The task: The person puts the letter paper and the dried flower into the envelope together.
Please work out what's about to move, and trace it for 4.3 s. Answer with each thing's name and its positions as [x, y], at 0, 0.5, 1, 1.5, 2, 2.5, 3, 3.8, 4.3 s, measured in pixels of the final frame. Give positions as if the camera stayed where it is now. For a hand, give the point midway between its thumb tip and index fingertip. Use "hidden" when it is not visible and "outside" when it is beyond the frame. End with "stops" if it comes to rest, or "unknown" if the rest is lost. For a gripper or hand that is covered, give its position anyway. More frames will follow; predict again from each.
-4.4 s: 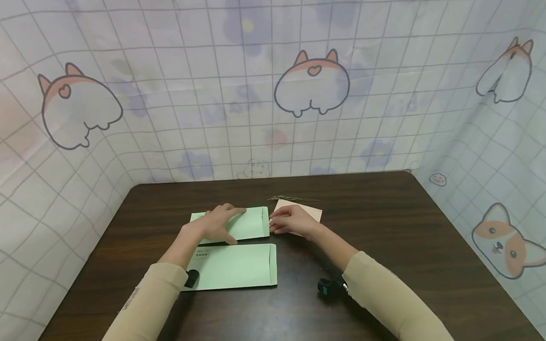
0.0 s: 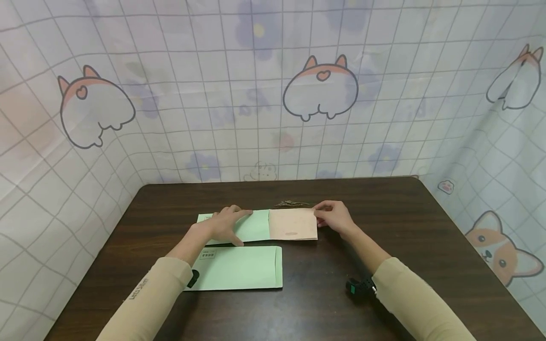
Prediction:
peach letter paper: [293, 224] [290, 223] [286, 222] [284, 223] [282, 223] [278, 224] stops
right hand: [311, 210] [308, 208] [304, 208] [303, 209] [301, 209] [299, 210] [295, 211] [288, 212] [284, 211]

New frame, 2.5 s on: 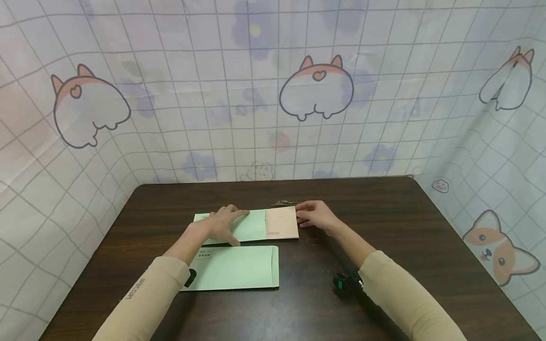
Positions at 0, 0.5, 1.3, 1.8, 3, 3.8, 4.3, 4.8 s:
right hand: [295, 210] [292, 211] [284, 212] [281, 211] [271, 214] [269, 214] [274, 214] [302, 206]

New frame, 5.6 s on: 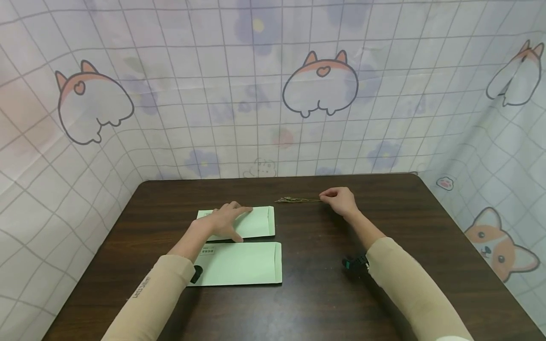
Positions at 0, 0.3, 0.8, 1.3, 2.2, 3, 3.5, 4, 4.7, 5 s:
dried flower sprig: [299, 200] [300, 199] [300, 200] [300, 199] [297, 212] [291, 217] [284, 219] [280, 220] stops
right hand: [318, 196] [316, 197] [317, 199] [318, 200] [316, 209] [307, 213] [299, 215] [296, 216] [290, 217] [290, 217]

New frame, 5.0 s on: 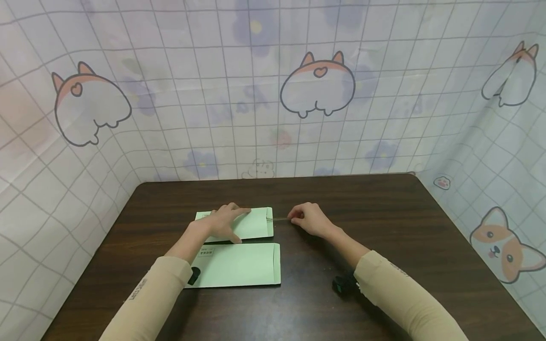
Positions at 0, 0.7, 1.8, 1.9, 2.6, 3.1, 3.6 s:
right hand: [288, 217] [285, 217] [277, 214] [277, 214] [274, 214] stops

